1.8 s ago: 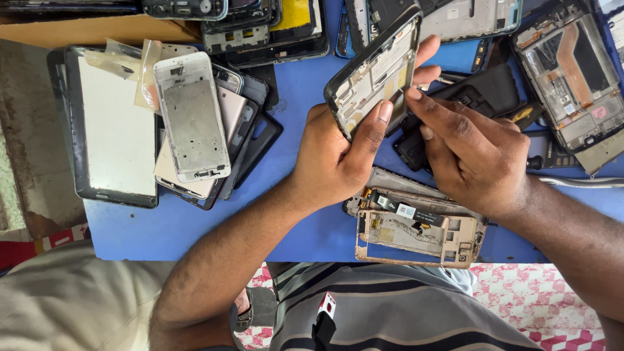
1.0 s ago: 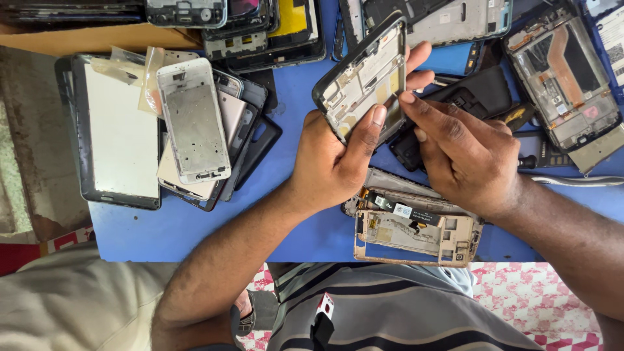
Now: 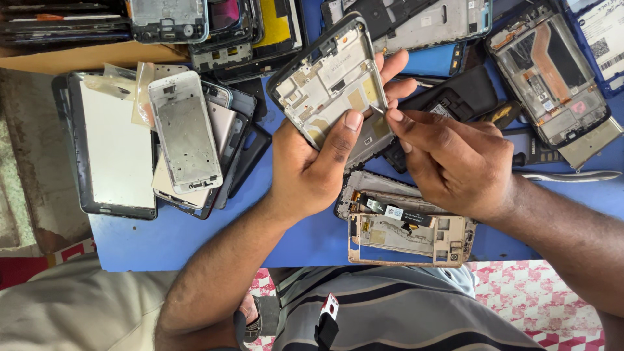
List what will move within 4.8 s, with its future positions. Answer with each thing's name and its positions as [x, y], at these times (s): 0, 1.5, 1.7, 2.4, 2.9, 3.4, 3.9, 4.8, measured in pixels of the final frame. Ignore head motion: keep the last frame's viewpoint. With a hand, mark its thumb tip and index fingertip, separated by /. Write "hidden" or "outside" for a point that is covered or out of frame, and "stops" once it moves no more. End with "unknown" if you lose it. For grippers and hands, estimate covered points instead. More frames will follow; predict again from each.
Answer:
black-edged silver phone midframe: [333, 93] [340, 95] [341, 94] [339, 94] [338, 96] [341, 100] [339, 102] [343, 105]

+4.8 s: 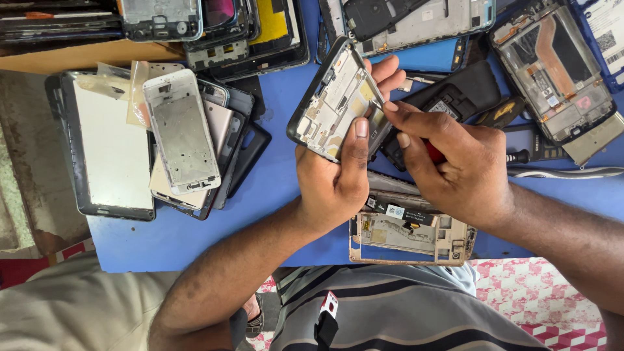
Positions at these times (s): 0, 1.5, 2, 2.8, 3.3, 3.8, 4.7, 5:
black-edged silver phone midframe: [341, 105] [331, 91] [334, 95] [344, 101] [331, 89] [341, 98] [341, 104] [342, 105]
left hand: [358, 120]/[362, 65] [349, 108]/[357, 60] [351, 109]/[361, 63] [360, 117]/[372, 73] [350, 106]/[360, 60] [360, 113]/[365, 65] [360, 118]/[370, 72] [362, 121]/[370, 74]
right hand: [404, 134]/[399, 116] [407, 127]/[396, 96] [406, 128]/[397, 98] [408, 123]/[401, 95] [414, 124]/[404, 95] [415, 127]/[403, 96] [410, 127]/[403, 103] [411, 127]/[404, 103]

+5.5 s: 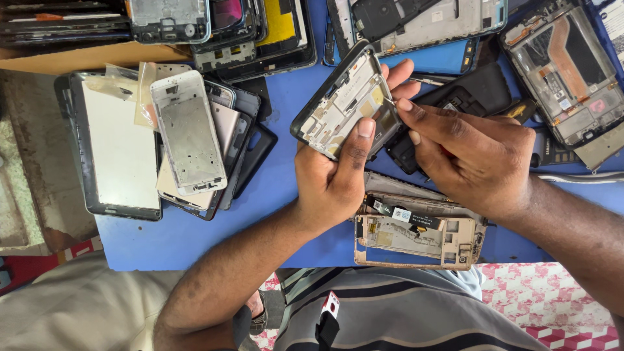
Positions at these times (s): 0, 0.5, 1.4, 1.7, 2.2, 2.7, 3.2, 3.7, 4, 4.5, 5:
black-edged silver phone midframe: [348, 107] [352, 106] [352, 107] [349, 96] [345, 91] [347, 91] [350, 94] [349, 94] [350, 96] [350, 94] [338, 87]
left hand: [367, 123]/[377, 76] [371, 122]/[381, 78] [370, 122]/[382, 79] [366, 113]/[382, 76] [361, 110]/[375, 70] [364, 110]/[378, 70] [369, 113]/[382, 69] [370, 113]/[383, 69] [369, 115]/[382, 71] [368, 113]/[383, 73] [354, 103]/[369, 61]

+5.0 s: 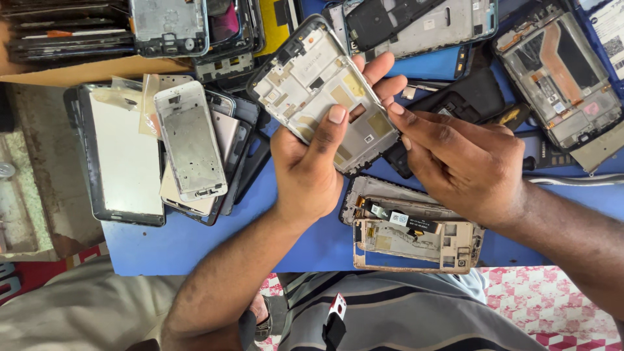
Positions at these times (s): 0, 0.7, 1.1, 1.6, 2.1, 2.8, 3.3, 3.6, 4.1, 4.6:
black-edged silver phone midframe: [325, 96] [330, 100] [334, 104] [338, 105] [342, 107] [345, 108] [347, 107] [347, 107] [347, 107] [342, 108]
left hand: [340, 111]/[355, 70] [348, 115]/[362, 76] [353, 122]/[367, 79] [357, 122]/[371, 83] [359, 125]/[373, 86] [362, 124]/[375, 86] [364, 123]/[377, 83] [365, 123]/[378, 83] [364, 123]/[377, 83] [356, 122]/[382, 98]

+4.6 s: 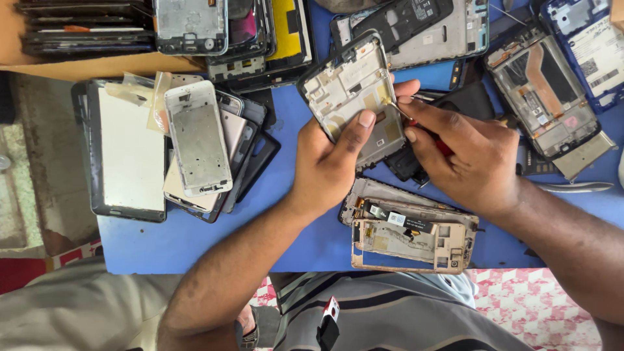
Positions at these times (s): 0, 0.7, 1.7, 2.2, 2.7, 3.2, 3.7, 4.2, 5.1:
black-edged silver phone midframe: [355, 100] [348, 101] [355, 118] [377, 141] [380, 146] [383, 144] [382, 146] [379, 147] [369, 131]
red and black precision screwdriver: [444, 146] [445, 142] [451, 148] [433, 158] [441, 150] [449, 139] [454, 133] [460, 128] [514, 125]
left hand: [369, 114]/[392, 93] [360, 115]/[386, 93] [364, 120]/[382, 91] [368, 128]/[396, 109] [359, 126]/[409, 122] [360, 125]/[411, 136] [359, 123]/[409, 131] [357, 119]/[411, 128] [355, 105]/[396, 108]
right hand: [408, 126]/[411, 99] [408, 131]/[414, 106] [393, 146]/[422, 119] [392, 144]/[406, 129] [415, 132]/[415, 137] [421, 121]/[421, 128] [417, 123]/[426, 129] [420, 126]/[429, 126] [480, 122]/[468, 138]

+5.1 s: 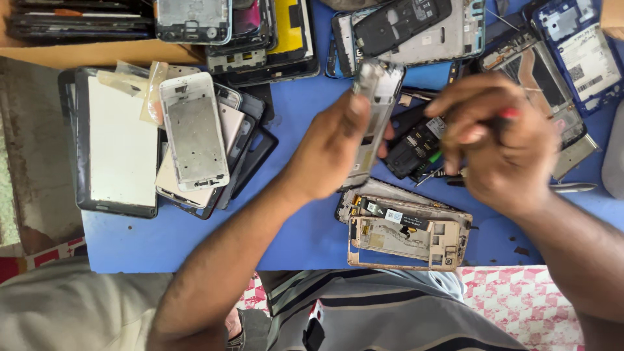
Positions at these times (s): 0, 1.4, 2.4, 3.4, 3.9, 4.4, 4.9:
black-edged silver phone midframe: [369, 125] [304, 104] [339, 133] [355, 133] [363, 140] [366, 134] [362, 129]
red and black precision screwdriver: [507, 119] [501, 124] [450, 146] [512, 177] [475, 149] [476, 161] [477, 170]
left hand: [357, 97]/[394, 105] [247, 98]/[311, 74] [282, 123]/[363, 81] [304, 115]/[389, 108] [331, 121]/[400, 129] [323, 113]/[405, 131] [322, 117]/[388, 119]
right hand: [475, 116]/[464, 131] [455, 104]/[462, 108] [460, 154]/[469, 124] [497, 201]/[476, 145] [427, 162]/[438, 126] [436, 168]/[441, 150] [419, 185]/[427, 158]

